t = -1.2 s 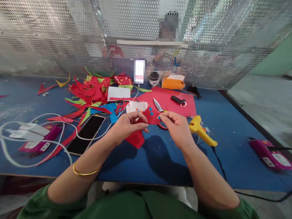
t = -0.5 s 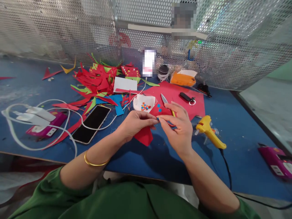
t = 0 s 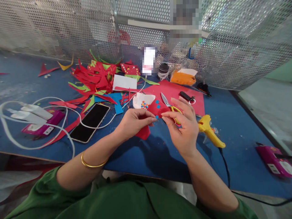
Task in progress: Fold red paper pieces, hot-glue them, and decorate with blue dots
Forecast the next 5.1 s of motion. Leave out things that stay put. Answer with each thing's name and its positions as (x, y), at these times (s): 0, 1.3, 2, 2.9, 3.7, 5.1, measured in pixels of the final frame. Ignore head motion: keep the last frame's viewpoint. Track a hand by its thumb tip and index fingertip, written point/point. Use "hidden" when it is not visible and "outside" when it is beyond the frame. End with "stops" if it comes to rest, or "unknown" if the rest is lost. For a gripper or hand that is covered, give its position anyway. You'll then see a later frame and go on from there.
red zigzag paper piece: (149, 120) (149, 122) (147, 127) (146, 128) (146, 127) (144, 126)
small blue dot: (157, 117) (165, 117) hidden (159, 120) (158, 119) (155, 120)
left hand: (157, 119)/(156, 120) (158, 120)/(150, 120) (159, 117)/(156, 120) (159, 119)/(156, 124) (158, 120)/(155, 121) (155, 111)/(151, 110)
right hand: (165, 116)/(162, 115) (167, 116)/(167, 118) (167, 116)/(166, 120) (164, 118)/(163, 121) (164, 116)/(165, 111) (162, 119)/(163, 109)

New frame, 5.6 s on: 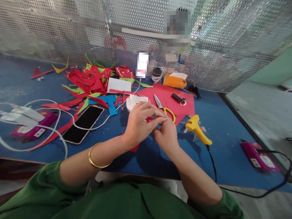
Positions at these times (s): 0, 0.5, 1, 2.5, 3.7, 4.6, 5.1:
red zigzag paper piece: (136, 145) (136, 126) (138, 122) (148, 110) (169, 97) (147, 117) (149, 125)
small blue dot: (145, 121) (145, 122) (150, 116) (163, 108) (185, 100) (159, 123) (160, 130)
left hand: (164, 115)/(164, 119) (131, 89)/(133, 99) (147, 111)/(142, 117) (167, 139)/(162, 131) (138, 105)/(141, 109) (133, 112)/(133, 106) (137, 120)/(137, 120)
right hand: (154, 125)/(150, 114) (152, 120)/(152, 108) (157, 116)/(159, 105) (166, 109)/(169, 104) (188, 102)/(193, 98) (192, 126)/(198, 120) (191, 131)/(198, 129)

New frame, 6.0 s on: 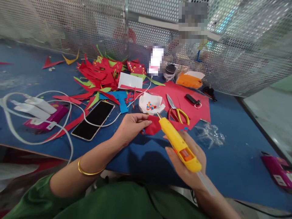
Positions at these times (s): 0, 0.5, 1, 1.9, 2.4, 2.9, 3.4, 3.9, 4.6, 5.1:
yellow hot glue gun: (180, 144) (169, 138) (168, 138) (167, 137) (167, 137) (167, 136) (167, 136) (167, 136) (176, 136) (199, 125)
right hand: (169, 146)/(168, 139) (163, 144)/(166, 144) (162, 143)/(167, 146) (163, 142)/(169, 147) (162, 142)/(169, 148) (162, 142)/(169, 147) (162, 142)/(170, 147) (162, 142)/(170, 148) (169, 143)/(171, 144) (192, 132)/(195, 130)

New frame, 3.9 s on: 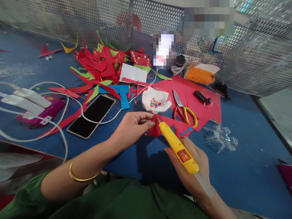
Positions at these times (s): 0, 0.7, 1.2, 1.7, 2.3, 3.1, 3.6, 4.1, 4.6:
red zigzag paper piece: (170, 125) (166, 126) (171, 127) (170, 127) (170, 128) stops
yellow hot glue gun: (179, 147) (194, 150) (227, 137) (233, 133) (237, 142) stops
left hand: (158, 123)/(161, 118) (157, 123)/(161, 119) (158, 123)/(160, 119) (158, 123)/(159, 119) (157, 124)/(161, 122) (155, 129)/(164, 126) (156, 129)/(164, 126) (155, 128)/(164, 125) (154, 126)/(162, 123)
right hand: (167, 147)/(175, 153) (176, 149)/(177, 149) (203, 136)/(206, 133) (224, 134)/(226, 132) (232, 139)/(236, 131) (158, 103)/(158, 105) (157, 103)/(159, 105) (158, 102)/(159, 105) (160, 92)/(159, 95)

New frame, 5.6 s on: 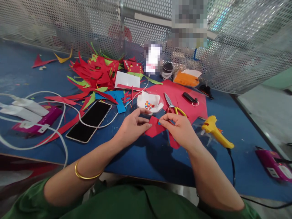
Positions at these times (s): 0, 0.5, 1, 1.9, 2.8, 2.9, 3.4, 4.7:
small blue dot: (159, 122) (155, 123) (154, 123) hidden (155, 122) (154, 123) hidden (151, 123)
left hand: (153, 125)/(151, 114) (156, 126)/(155, 126) (155, 125)/(154, 126) (155, 125)/(155, 126) (154, 123)/(155, 122) (154, 124)/(155, 122) (154, 124)/(155, 123) (154, 118)/(151, 127)

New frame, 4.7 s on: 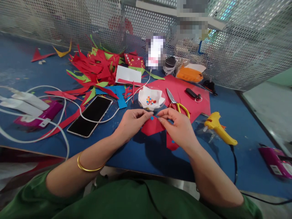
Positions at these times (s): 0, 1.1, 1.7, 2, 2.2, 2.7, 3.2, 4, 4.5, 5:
red zigzag paper piece: (161, 126) (162, 126) (162, 125) (162, 125) (162, 124) (167, 119) (160, 106) (164, 109) (158, 117) (158, 118)
small blue dot: hidden hidden hidden hidden hidden hidden (169, 116) (176, 120) hidden hidden
small blue dot: (152, 118) (155, 116) (153, 116) (154, 115) (155, 114) (160, 108) (141, 93) (146, 101) (152, 106) (154, 109)
left hand: (155, 113)/(152, 122) (156, 116)/(152, 120) (152, 109)/(153, 114) (155, 115)/(152, 120) (154, 113)/(152, 121) (161, 118)/(158, 118) (147, 104)/(146, 106) (149, 108)/(147, 102) (154, 114)/(155, 115) (154, 116)/(157, 115)
right hand: (159, 119)/(157, 117) (161, 118)/(158, 117) (161, 118)/(158, 116) (161, 117)/(159, 116) (163, 115)/(161, 115) (170, 107)/(168, 106) (189, 110)/(185, 109) (182, 114)/(184, 109) (160, 111)/(163, 106) (158, 112)/(156, 110)

